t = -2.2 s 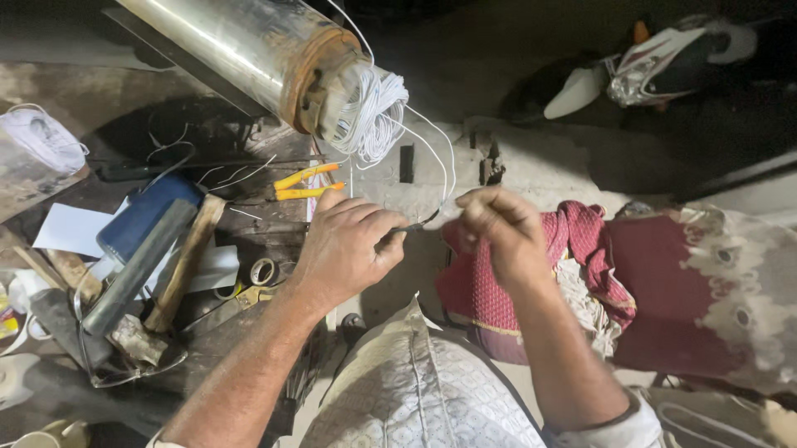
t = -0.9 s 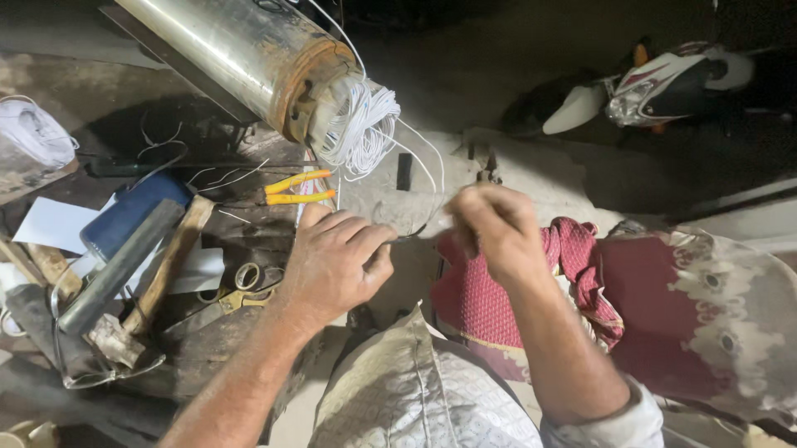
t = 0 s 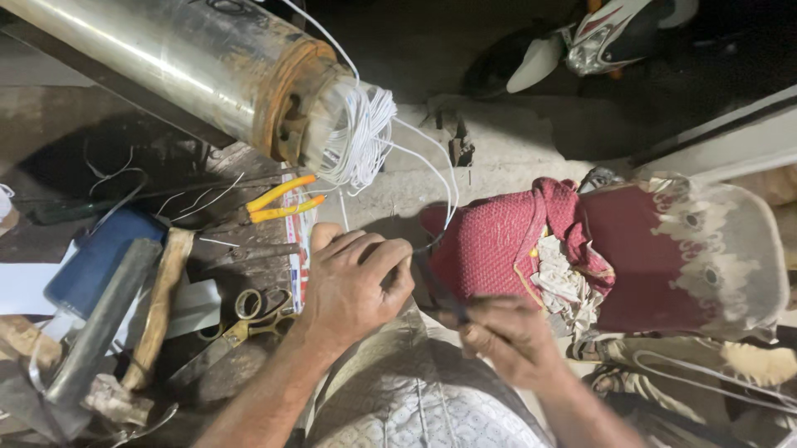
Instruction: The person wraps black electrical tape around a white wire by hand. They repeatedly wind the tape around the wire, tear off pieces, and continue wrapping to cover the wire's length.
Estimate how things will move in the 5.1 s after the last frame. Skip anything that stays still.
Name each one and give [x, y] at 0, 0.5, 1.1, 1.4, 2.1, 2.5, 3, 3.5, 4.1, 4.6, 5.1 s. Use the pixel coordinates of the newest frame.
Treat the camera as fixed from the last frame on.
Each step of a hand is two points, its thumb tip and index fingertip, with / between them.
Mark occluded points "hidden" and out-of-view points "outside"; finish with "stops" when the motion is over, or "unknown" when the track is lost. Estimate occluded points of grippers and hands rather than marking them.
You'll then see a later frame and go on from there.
white wire with taped splice: [430, 245] [430, 245] [436, 239] [442, 233] [450, 225] [449, 226] [443, 232] [449, 226] [448, 229] [441, 234] [440, 232]
strip of black tape: [438, 289] [428, 239] [424, 259] [440, 243] [441, 247] [426, 248] [431, 226] [448, 266] [463, 258] [458, 218] [428, 247]
left hand: [405, 261]/[403, 254] [407, 268]/[401, 260] [419, 258]/[420, 238] [410, 265]/[418, 256] [431, 249]/[436, 232] [430, 246]/[433, 226] [419, 264]/[425, 250] [431, 250]/[433, 237] [427, 248]/[425, 247] [421, 254]/[423, 241] [427, 255]/[426, 238]
right hand: [459, 331]/[443, 320] [461, 226]/[451, 221] [435, 280]/[434, 294] [461, 255]/[460, 251] [439, 265]/[416, 218] [439, 269]/[435, 282] [449, 214]/[437, 215] [468, 259]/[445, 216] [490, 286]/[484, 296] [478, 200]/[461, 191] [443, 260]/[439, 273]

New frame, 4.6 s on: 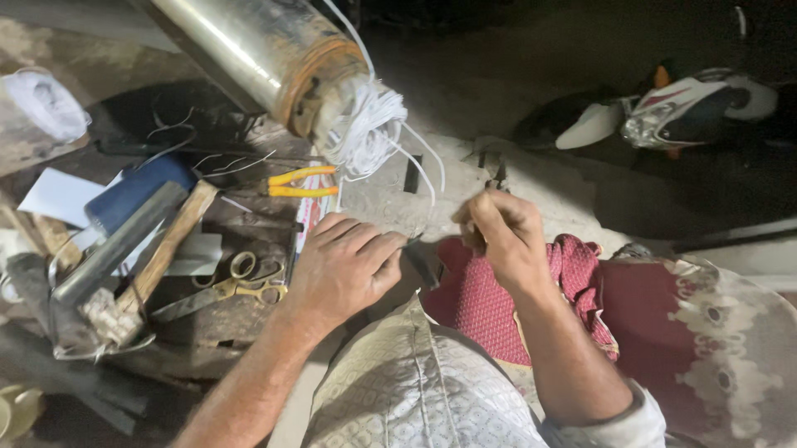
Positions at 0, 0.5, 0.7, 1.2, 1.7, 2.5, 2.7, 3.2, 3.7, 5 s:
white wire with taped splice: [413, 240] [413, 239] [414, 237] [411, 238] [411, 243] [397, 247] stops
strip of black tape: [438, 231] [410, 256] [430, 266] [406, 266] [402, 259] [387, 253] [405, 258] [400, 242] [421, 236] [397, 241]
left hand: [391, 254]/[395, 242] [397, 256]/[399, 240] [393, 249]/[393, 247] [390, 255]/[390, 248] [398, 261]/[401, 244] [393, 263]/[389, 245] [390, 258]/[386, 236] [380, 264]/[377, 257] [393, 261]/[394, 245] [391, 265]/[383, 257]
right hand: [459, 218]/[448, 208] [420, 271]/[415, 283] [453, 294]/[447, 298] [443, 203]/[432, 218] [407, 272]/[396, 268] [391, 262]/[380, 262] [414, 275]/[410, 290] [428, 247]/[418, 239] [441, 227]/[432, 227] [413, 235]/[413, 233]

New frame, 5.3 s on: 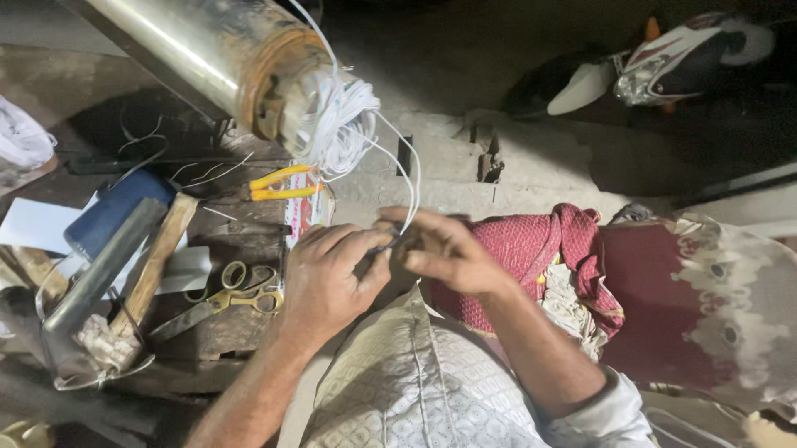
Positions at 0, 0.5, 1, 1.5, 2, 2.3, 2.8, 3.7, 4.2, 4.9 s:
white wire with taped splice: [394, 240] [394, 239] [380, 249] [386, 244] [391, 242] [382, 248] [384, 247] [392, 170] [391, 250] [397, 242]
strip of black tape: [395, 258] [414, 261] [377, 239] [392, 246] [419, 249] [375, 239] [391, 256] [398, 256] [401, 256] [419, 250]
left hand: [386, 254]/[383, 238] [381, 254]/[375, 249] [372, 259]/[365, 257] [382, 258]/[380, 241] [381, 256]/[375, 254] [378, 257]/[371, 247] [387, 259]/[378, 242] [390, 263]/[379, 254] stops
right hand: [407, 261]/[395, 226] [442, 293]/[436, 292] [384, 221]/[385, 218] [398, 250]/[387, 253] [446, 267]/[438, 271] [371, 221]/[370, 217] [407, 256]/[388, 234] [361, 232]/[375, 233] [411, 255]/[387, 237] [438, 270]/[435, 272]

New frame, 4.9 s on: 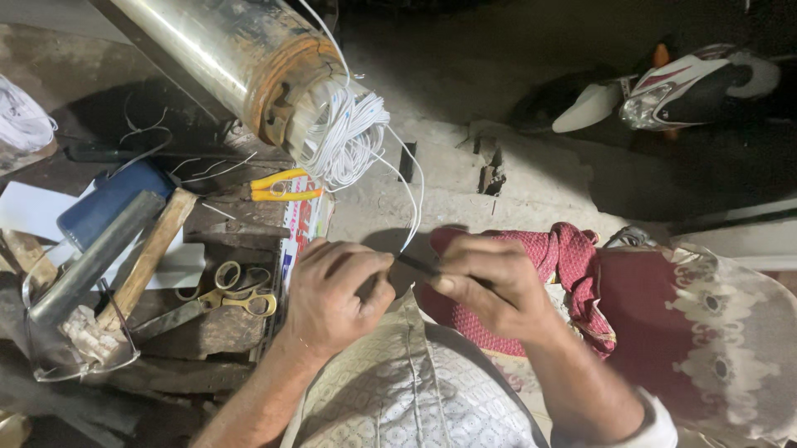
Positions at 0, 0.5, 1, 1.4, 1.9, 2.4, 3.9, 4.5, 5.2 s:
white wire with taped splice: [397, 255] [381, 263] [410, 248] [413, 249] [416, 251] [405, 257] [402, 256] [380, 256] [378, 250]
strip of black tape: [418, 265] [382, 261] [423, 266] [420, 274] [433, 257] [399, 242] [399, 262] [382, 265] [363, 234]
left hand: [383, 275]/[382, 261] [380, 276]/[364, 252] [403, 266]/[406, 245] [400, 266]/[401, 253] [405, 272]/[402, 255] [404, 264]/[395, 254] [384, 276]/[391, 259] [368, 275]/[381, 264] [373, 268]/[370, 255]
right hand: [436, 287]/[433, 288] [403, 270]/[403, 262] [437, 291]/[443, 278] [430, 306]/[436, 298] [447, 271]/[447, 269] [392, 224]/[396, 227] [408, 253]/[411, 249] [405, 275]/[391, 269] [371, 233]/[373, 224]

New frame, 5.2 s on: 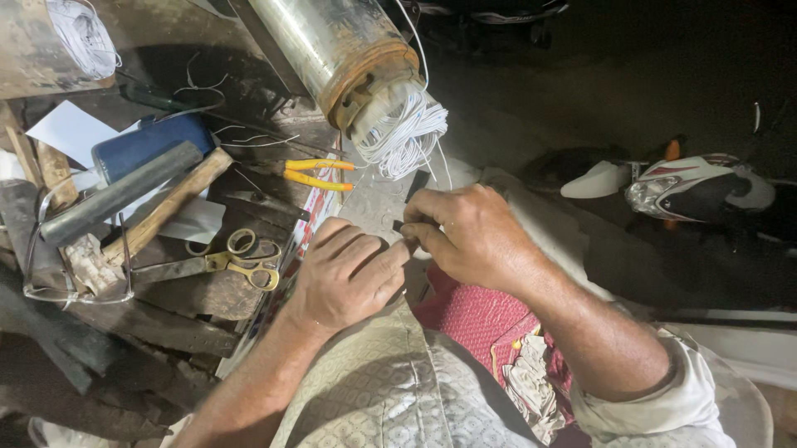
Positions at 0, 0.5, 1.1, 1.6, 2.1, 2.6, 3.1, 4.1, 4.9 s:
white wire with taped splice: [408, 246] [400, 252] [420, 238] [392, 250] [415, 246] [396, 243] [404, 251] [400, 244] [415, 246]
strip of black tape: [400, 228] [418, 254] hidden hidden hidden hidden hidden hidden hidden
left hand: [398, 262]/[401, 249] [404, 265]/[398, 252] [424, 269]/[422, 241] [364, 217]/[362, 211] [421, 257]/[411, 243] [400, 224]/[395, 225] [390, 244]/[400, 237] [382, 251]/[370, 227] [426, 268]/[425, 266]
right hand: [408, 228]/[410, 221] [439, 252]/[427, 236] [433, 250]/[428, 234] [433, 249]/[430, 236] [427, 253]/[428, 235] [421, 255]/[410, 239] [431, 252]/[424, 247] [439, 248]/[430, 246] [437, 244]/[430, 239]

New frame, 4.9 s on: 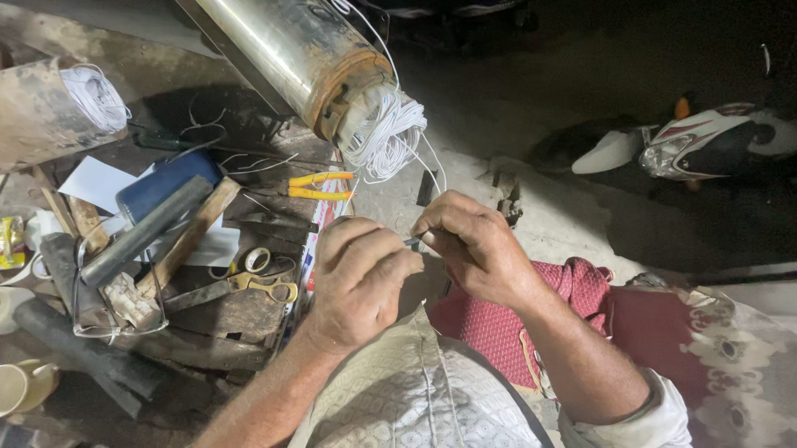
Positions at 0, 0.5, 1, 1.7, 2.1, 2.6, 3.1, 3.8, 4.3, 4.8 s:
roll of black electrical tape: [258, 260] [258, 260] [258, 260] [258, 260] [258, 260] [258, 260] [258, 260] [307, 340] [331, 366] [347, 375]
left hand: [418, 261]/[417, 259] [395, 238]/[398, 241] [390, 246]/[401, 207] [414, 252]/[411, 237] [402, 256]/[395, 252] [420, 267]/[397, 228] [270, 286]/[244, 268] [304, 361]/[302, 351] [323, 393]/[314, 350] [339, 377]/[333, 364]
right hand: [430, 237]/[421, 234] [422, 259]/[409, 240] [432, 254]/[419, 247] [425, 244]/[415, 241] [430, 250]/[421, 228] [461, 226]/[458, 203] [443, 296]/[437, 293] [322, 362]/[319, 329] [347, 357]/[338, 336] [355, 368]/[345, 344]

